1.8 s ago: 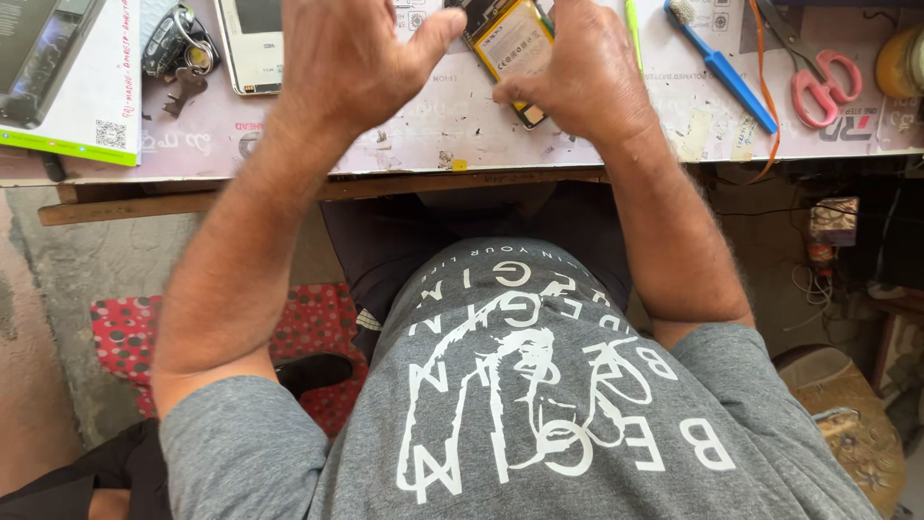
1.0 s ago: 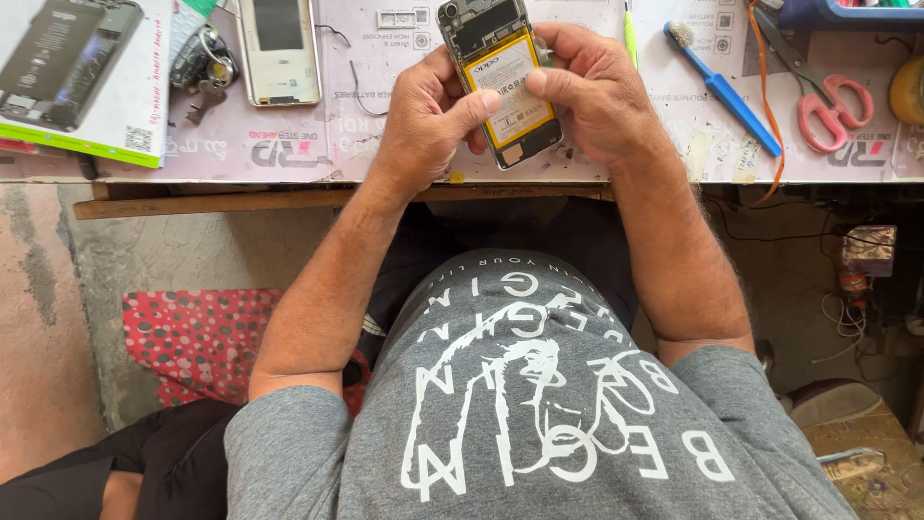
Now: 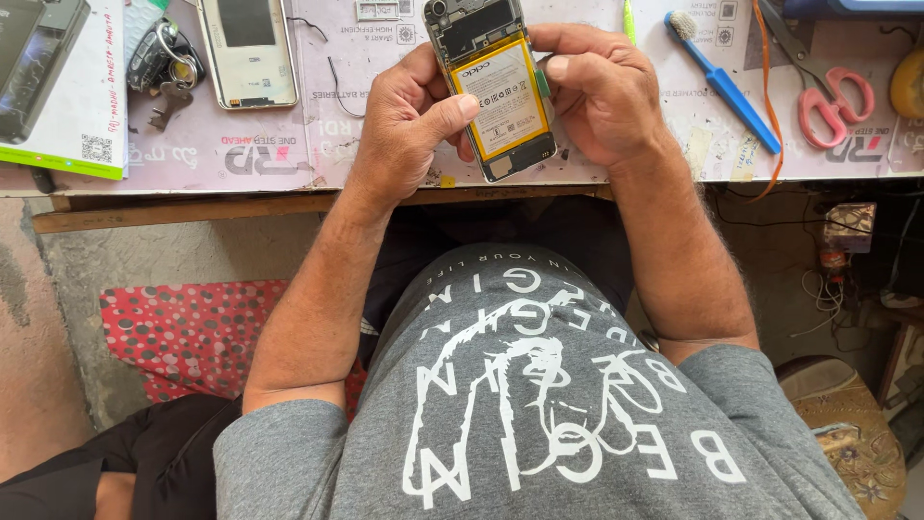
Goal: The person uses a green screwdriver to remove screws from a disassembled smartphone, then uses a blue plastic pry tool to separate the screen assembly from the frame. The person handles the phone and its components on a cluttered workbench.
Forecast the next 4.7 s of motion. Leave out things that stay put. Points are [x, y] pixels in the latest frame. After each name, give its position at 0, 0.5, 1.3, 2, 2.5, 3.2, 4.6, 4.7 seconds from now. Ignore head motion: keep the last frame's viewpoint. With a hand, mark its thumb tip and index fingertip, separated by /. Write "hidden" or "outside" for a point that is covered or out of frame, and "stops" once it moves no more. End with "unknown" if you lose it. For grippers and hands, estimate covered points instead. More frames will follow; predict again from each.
opened smartphone with yellow-edged battery: [491, 85] [487, 86] [500, 63] [511, 78] [520, 84] [519, 89] stops
left hand: [473, 101]/[485, 62] [474, 110]/[480, 62] [502, 93]/[494, 36] [530, 104]/[491, 12] [544, 120]/[503, 18] [546, 128]/[509, 23] stops
right hand: [561, 67]/[517, 37] [530, 88]/[507, 42] [513, 87]/[506, 24] [527, 64]/[518, 28] [540, 73]/[530, 42] [546, 79]/[537, 46] stops

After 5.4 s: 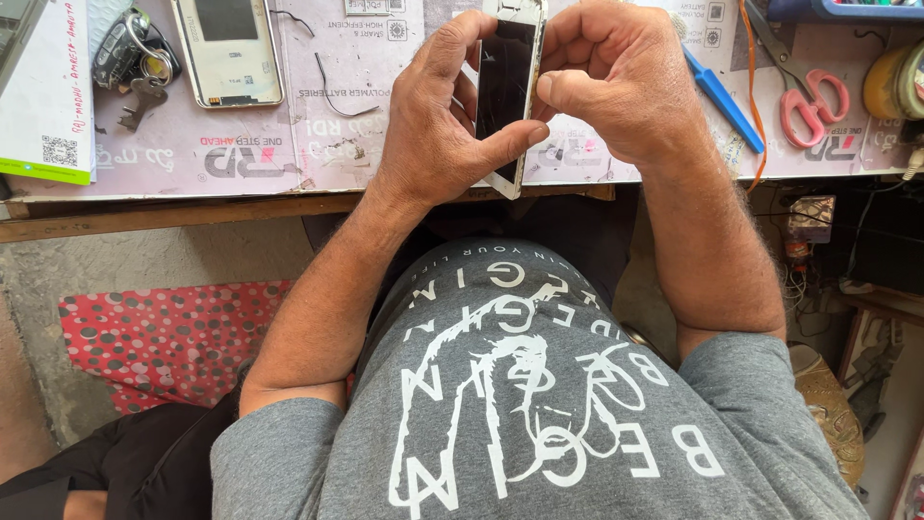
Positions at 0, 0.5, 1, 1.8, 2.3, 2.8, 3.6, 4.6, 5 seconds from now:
opened smartphone with yellow-edged battery: [508, 91] [505, 89] [506, 90] [505, 88] [504, 88] [502, 87] [503, 84] [497, 80] [495, 78]
left hand: [548, 134]/[497, 23] [547, 133]/[496, 21] [546, 133]/[496, 20] [546, 131]/[496, 21] [540, 119]/[490, 18] stops

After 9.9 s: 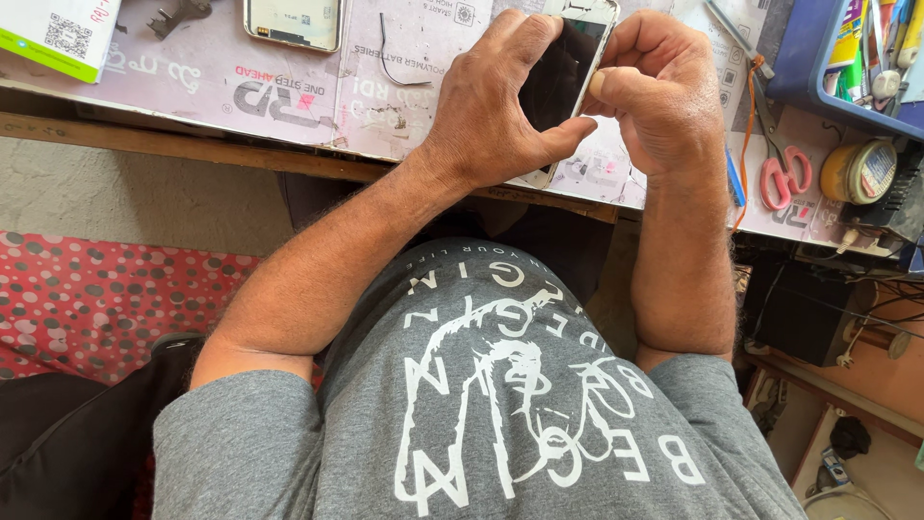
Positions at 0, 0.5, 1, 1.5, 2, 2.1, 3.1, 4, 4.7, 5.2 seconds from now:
opened smartphone with yellow-edged battery: [559, 82] [562, 81] [604, 66] [618, 65] [693, 51] [715, 61] [742, 77] [578, 131] [655, 125] [655, 125]
silver phone back cover: [293, 6] [293, 6] [293, 6] [293, 6] [293, 6] [293, 6] [293, 6] hidden outside [389, 10]
blue toothbrush: [731, 162] [731, 162] [731, 162] [731, 162] [731, 162] [731, 162] [731, 162] [731, 162] [718, 142] [734, 88]
left hand: [590, 126]/[562, 33] [590, 122]/[562, 30] [583, 123]/[549, 27] [575, 106]/[545, 15] [589, 92]/outside [571, 82]/[568, 15] [595, 117]/[579, 12] outside outside unknown
right hand: [603, 82]/[598, 57] [603, 81]/[599, 59] [602, 94]/[598, 68] [591, 93]/[590, 60] [592, 86]/[595, 47] [615, 77]/[611, 47] [620, 68]/[617, 44] [585, 84]/[593, 59] [649, 102]/[662, 96] [707, 99]/[709, 98]

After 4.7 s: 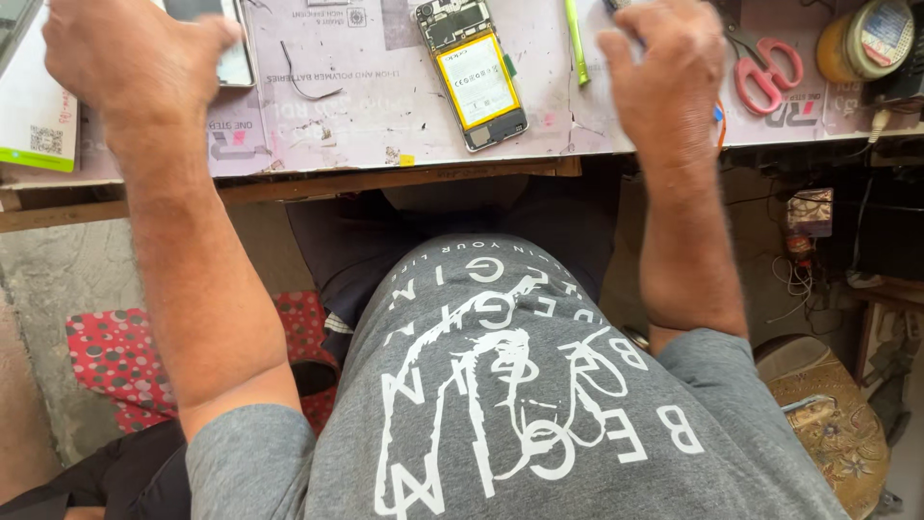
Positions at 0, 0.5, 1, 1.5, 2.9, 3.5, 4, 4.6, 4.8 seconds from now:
silver phone back cover: [217, 29] [275, 43] [384, 70] [414, 75] [417, 77] [392, 77] [399, 90] [387, 109] [393, 99]
blue toothbrush: [667, 61] outside outside outside [516, 32] [546, 10] [540, 33] [473, 50] [444, 113]
right hand: [608, 36]/[621, 26] [674, 11]/[677, 9] outside [512, 5]/outside [530, 28]/[515, 3] [546, 39]/[522, 22] [542, 46]/[523, 22] [480, 66]/[449, 56] [471, 106]/[442, 93]

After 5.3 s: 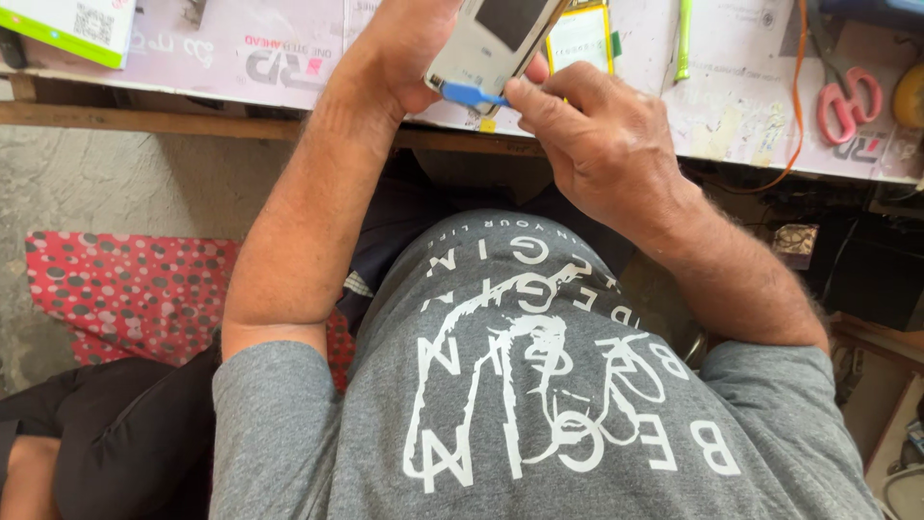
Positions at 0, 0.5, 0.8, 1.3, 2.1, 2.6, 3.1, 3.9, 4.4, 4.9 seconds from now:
silver phone back cover: [504, 23] [515, 13] [514, 12] [506, 14] [494, 15] [496, 7] outside outside outside [602, 27]
blue toothbrush: [530, 110] [642, 2] [642, 0] [539, 79] [568, 107] [526, 119] [562, 104] [708, 78] [786, 64] [786, 64]
left hand: outside/[539, 34] outside outside outside outside outside outside outside outside outside/[519, 20]
right hand: [533, 114]/[518, 85] [612, 31]/outside [626, 23]/outside [535, 104]/[527, 73] [541, 118]/[534, 83] [521, 127]/[515, 86] [564, 103]/[554, 69] [787, 27]/[793, 45] [595, 62]/[621, 34] [624, 11]/[606, 24]

